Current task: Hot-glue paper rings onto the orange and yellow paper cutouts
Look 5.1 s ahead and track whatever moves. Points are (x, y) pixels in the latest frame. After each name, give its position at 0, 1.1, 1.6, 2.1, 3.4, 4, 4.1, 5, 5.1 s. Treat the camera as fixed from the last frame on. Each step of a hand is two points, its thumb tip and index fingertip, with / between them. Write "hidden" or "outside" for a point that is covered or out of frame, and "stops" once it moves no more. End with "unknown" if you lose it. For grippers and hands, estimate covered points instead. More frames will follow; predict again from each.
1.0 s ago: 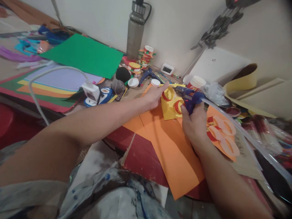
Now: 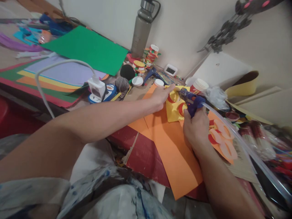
blue hot glue gun: (192, 101) (193, 101) (192, 101) (192, 101) (192, 101) (198, 100) stops
yellow paper cutout with rings: (177, 103) (177, 104) (177, 102) hidden (179, 99) (181, 97) (180, 97) (179, 103) (178, 103)

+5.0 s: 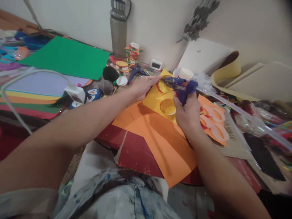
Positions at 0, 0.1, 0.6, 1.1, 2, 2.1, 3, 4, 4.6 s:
blue hot glue gun: (182, 88) (181, 88) (176, 91) (178, 91) (171, 94) (170, 94) (173, 92) (177, 94) (175, 96)
yellow paper cutout with rings: (165, 96) (164, 96) (162, 96) (162, 95) (161, 93) (162, 92) (165, 78) stops
left hand: (162, 76)/(166, 82) (160, 76)/(165, 81) (157, 74)/(161, 78) (163, 74)/(163, 79) (160, 72)/(161, 78) (158, 75)/(161, 78) (158, 74)/(166, 76) (156, 76)/(165, 76) (155, 76)/(164, 80)
right hand: (173, 98)/(179, 85) (172, 99)/(177, 87) (171, 102)/(173, 90) (174, 101)/(176, 90) (173, 101)/(170, 94) (172, 101)/(169, 93) (176, 100)/(174, 94) (174, 102)/(175, 99) (171, 103)/(171, 100)

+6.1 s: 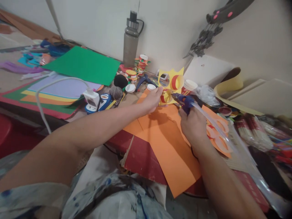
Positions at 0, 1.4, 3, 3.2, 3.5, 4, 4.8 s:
blue hot glue gun: (185, 102) (184, 102) (185, 102) (181, 104) (188, 101) (182, 104) (202, 98)
left hand: (163, 86)/(170, 90) (164, 87)/(172, 90) (160, 85)/(166, 84) (163, 87)/(171, 87) (165, 89)/(173, 88) (159, 84)/(166, 84) (161, 86)/(168, 85)
right hand: (181, 109)/(183, 102) (177, 110)/(179, 105) (177, 109)/(179, 106) (175, 110)/(177, 104) (180, 108)/(183, 104) (177, 112)/(179, 107) (188, 102)/(194, 104)

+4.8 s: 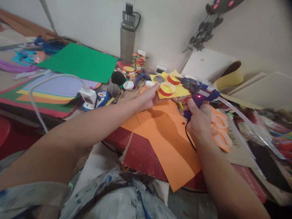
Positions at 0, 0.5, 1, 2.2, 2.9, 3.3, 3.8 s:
blue hot glue gun: (201, 93) (212, 92) (214, 91) (192, 96) stops
yellow paper cutout with rings: (169, 85) (179, 79) (184, 82) (166, 93) (169, 90) (170, 94) (170, 96)
left hand: (159, 82)/(167, 81) (165, 81)/(173, 79) (161, 73)/(176, 83) (168, 82)/(169, 85) (173, 83)/(172, 84) (175, 83)/(172, 87) (172, 81)/(174, 88)
right hand: (187, 97)/(193, 99) (199, 94)/(203, 95) (206, 91)/(204, 96) (181, 101)/(181, 98) (184, 101)/(186, 98) (180, 101)/(183, 98) (182, 101)/(185, 96)

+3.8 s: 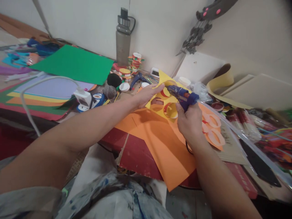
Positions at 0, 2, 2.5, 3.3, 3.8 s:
blue hot glue gun: (185, 97) (178, 100) (176, 101) (179, 101) (176, 102)
yellow paper cutout with rings: (165, 97) (162, 101) (164, 100) (163, 99) (162, 104)
left hand: (167, 83)/(169, 90) (164, 90)/(158, 95) (164, 90)/(162, 93) (165, 89)/(162, 92) (164, 91)/(162, 97)
right hand: (177, 102)/(180, 97) (174, 105)/(173, 103) (173, 106)/(174, 103) (176, 105)/(176, 103) (172, 106)/(173, 105)

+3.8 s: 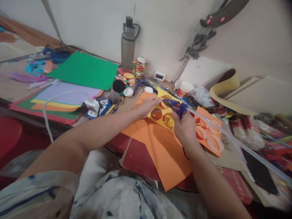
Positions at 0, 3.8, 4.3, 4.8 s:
blue hot glue gun: (177, 108) (189, 108) (186, 106) hidden
yellow paper cutout with rings: (164, 109) (158, 115) stops
left hand: (166, 98)/(164, 102) (142, 81)/(145, 81) (154, 93)/(152, 89) (149, 106)/(150, 106)
right hand: (172, 112)/(174, 110) (181, 104)/(180, 112) (178, 105)/(178, 111) unknown

